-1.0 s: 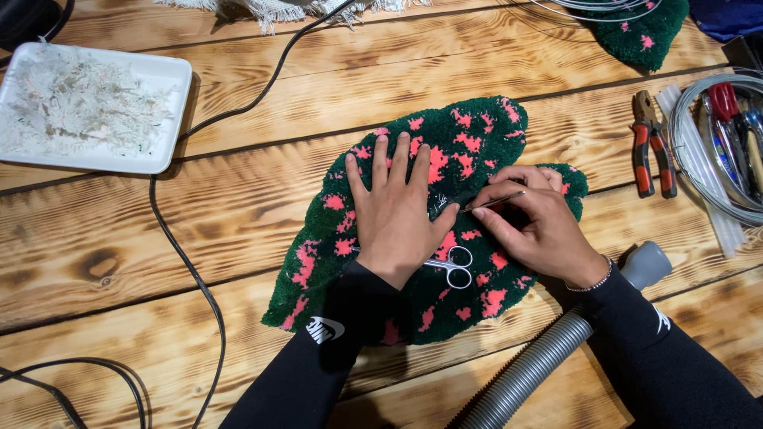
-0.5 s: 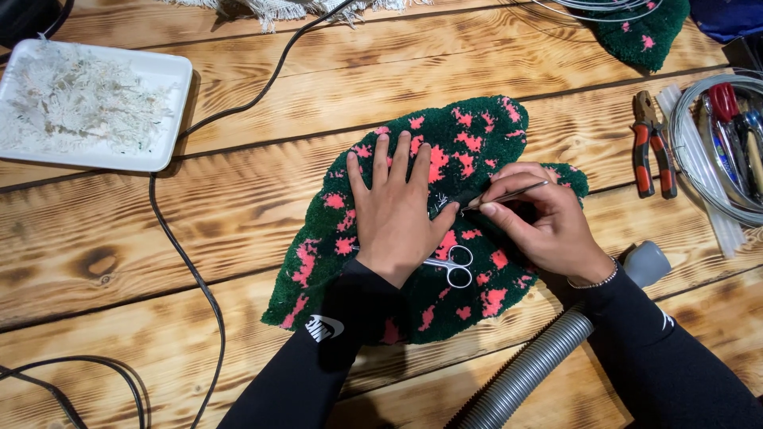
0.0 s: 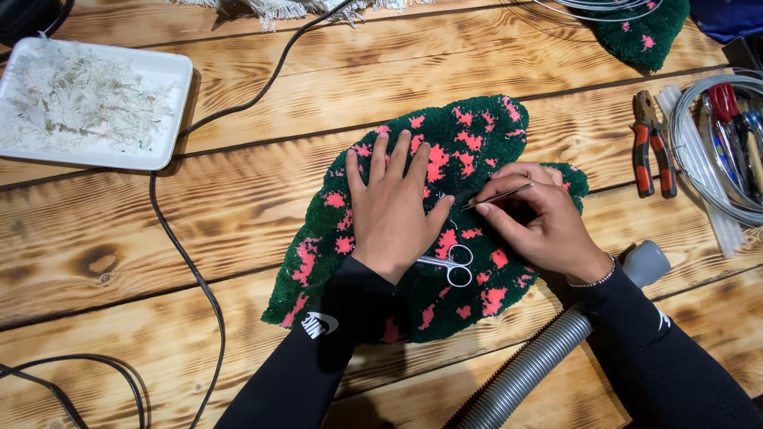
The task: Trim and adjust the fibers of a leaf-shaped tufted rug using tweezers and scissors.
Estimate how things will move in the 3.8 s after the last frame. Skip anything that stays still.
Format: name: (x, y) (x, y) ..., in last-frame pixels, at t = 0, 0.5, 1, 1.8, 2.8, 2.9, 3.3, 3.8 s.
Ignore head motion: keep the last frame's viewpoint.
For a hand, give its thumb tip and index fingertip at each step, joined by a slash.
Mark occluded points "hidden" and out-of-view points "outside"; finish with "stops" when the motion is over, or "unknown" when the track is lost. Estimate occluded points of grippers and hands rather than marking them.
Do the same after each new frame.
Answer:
metal tweezers: (497, 197) (498, 196) (499, 195) (506, 191) (539, 209) (535, 215) stops
left hand: (448, 202)/(422, 145) (449, 202)/(422, 145) (448, 197)/(420, 145) (448, 196)/(421, 145) (464, 220)/(452, 168) (468, 229)/(458, 172) (479, 246)/(466, 179) (492, 265)/(476, 183)
right hand: (482, 216)/(483, 201) (482, 214)/(483, 202) (482, 215)/(484, 200) (487, 207)/(490, 196) (518, 223)/(519, 209) (515, 231)/(516, 218) (512, 234)/(512, 221) (512, 234)/(512, 223)

